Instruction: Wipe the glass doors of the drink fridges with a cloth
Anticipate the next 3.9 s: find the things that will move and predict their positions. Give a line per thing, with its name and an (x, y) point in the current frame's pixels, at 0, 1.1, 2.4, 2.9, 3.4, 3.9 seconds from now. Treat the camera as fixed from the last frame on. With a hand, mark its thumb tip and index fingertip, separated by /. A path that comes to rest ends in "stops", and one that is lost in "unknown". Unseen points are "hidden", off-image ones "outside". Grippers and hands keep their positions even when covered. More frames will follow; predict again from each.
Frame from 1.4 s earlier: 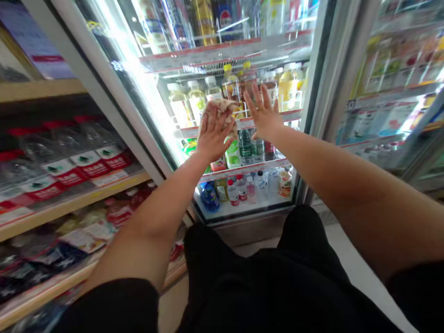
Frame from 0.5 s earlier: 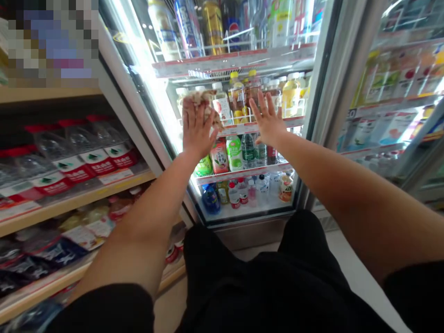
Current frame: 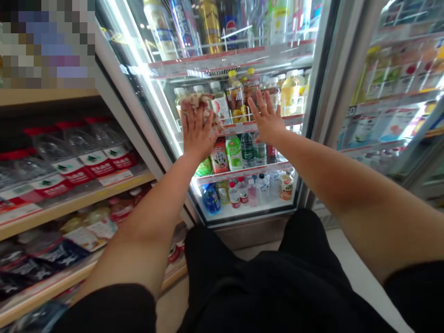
beige and brown cloth: (199, 108) (194, 110) (216, 89) (219, 85) (200, 95) (191, 101)
left hand: (220, 133)/(213, 113) (215, 132)/(202, 112) (236, 117)/(232, 94) (235, 116)/(232, 92) (223, 120)/(212, 99) (215, 126)/(202, 107)

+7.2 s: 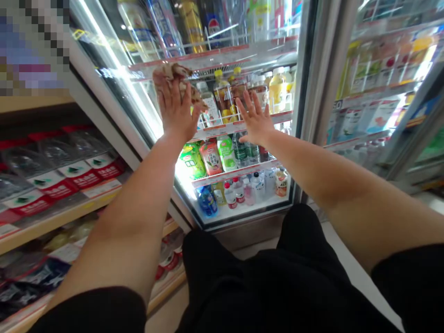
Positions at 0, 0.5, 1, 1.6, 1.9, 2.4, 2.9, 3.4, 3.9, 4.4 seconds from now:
beige and brown cloth: (175, 83) (188, 77) (184, 76) (176, 98) (178, 119) (202, 160) (210, 143) (207, 123) (210, 122) (219, 121)
left hand: (202, 107)/(187, 87) (214, 108)/(203, 83) (209, 103)/(196, 80) (201, 124)/(188, 104) (199, 137)/(189, 120) (214, 174)/(212, 160) (223, 159)/(221, 144) (222, 142)/(219, 125) (220, 145)/(224, 134) (190, 135)/(177, 116)
right hand: (239, 139)/(235, 98) (242, 139)/(236, 99) (242, 140)/(235, 100) (237, 138)/(236, 100) (242, 141)/(237, 100) (238, 138)/(236, 101) (238, 139)/(236, 100) (240, 140)/(236, 101) (214, 139)/(198, 122) (218, 129)/(208, 127)

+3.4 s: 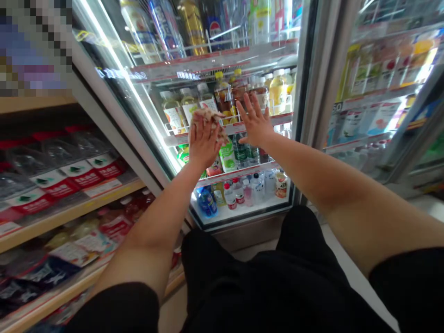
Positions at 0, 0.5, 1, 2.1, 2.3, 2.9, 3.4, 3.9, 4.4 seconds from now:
beige and brown cloth: (207, 124) (210, 123) (219, 123) (220, 103) (215, 102) (214, 95) (218, 100) (224, 92) (225, 109)
left hand: (222, 143)/(219, 126) (220, 146)/(224, 136) (190, 136)/(177, 117) stops
right hand: (239, 141)/(236, 102) (214, 140)/(198, 123) (218, 130)/(208, 128) (225, 125)/(207, 116) (211, 114)/(201, 114) (211, 88)/(206, 87) (229, 111)/(206, 99) (230, 102)/(212, 92) (232, 120)/(216, 111)

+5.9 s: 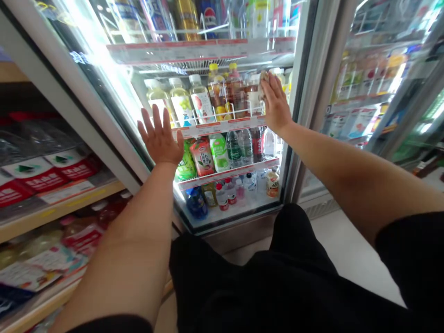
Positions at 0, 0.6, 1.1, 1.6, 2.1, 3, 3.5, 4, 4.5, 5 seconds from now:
beige and brown cloth: (266, 86) (224, 89) (195, 97) (196, 106) (218, 118) (251, 134) (227, 148) (206, 133) (189, 89) (176, 91)
right hand: (264, 97)/(258, 82) (234, 105)/(213, 86) (210, 110)/(184, 94) (209, 117)/(186, 105) (227, 123)/(207, 117) (262, 140)/(241, 137) (236, 153)/(216, 154) (218, 144)/(193, 141) (203, 105)/(180, 90) (192, 101)/(162, 91)

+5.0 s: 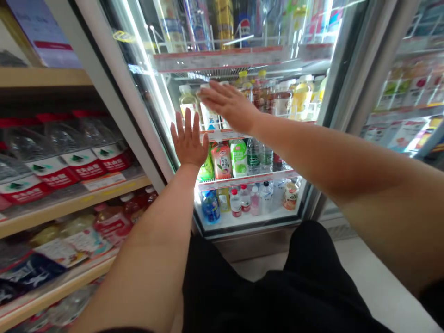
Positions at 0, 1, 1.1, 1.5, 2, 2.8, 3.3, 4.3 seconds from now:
beige and brown cloth: (210, 95) (262, 82) (277, 67) (294, 76) (300, 90) (244, 132) (230, 112) (224, 71)
right hand: (224, 105)/(197, 95) (275, 95)/(251, 81) (282, 89)/(264, 67) (292, 93)/(279, 73) (298, 106)/(291, 81) (254, 139)/(229, 134) (238, 130)/(215, 114) (245, 85)/(212, 65)

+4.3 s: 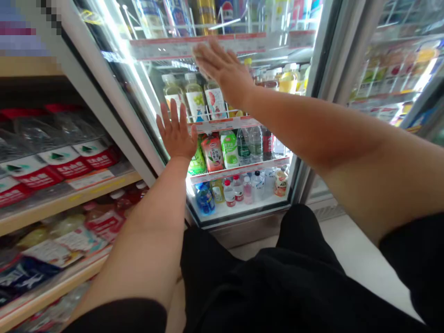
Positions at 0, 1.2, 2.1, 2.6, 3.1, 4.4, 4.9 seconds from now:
beige and brown cloth: (207, 61) (275, 57) (253, 84) (188, 104) (209, 116) (201, 73) (198, 87)
left hand: (197, 127)/(183, 107) (197, 128)/(183, 106) (197, 129)/(184, 105) (215, 130)/(205, 110) (215, 130)/(218, 118) (224, 98)/(214, 74) (223, 117)/(214, 96)
right hand: (229, 75)/(194, 55) (281, 77)/(268, 52) (263, 99)/(250, 79) (202, 119)/(183, 83) (247, 126)/(238, 85) stops

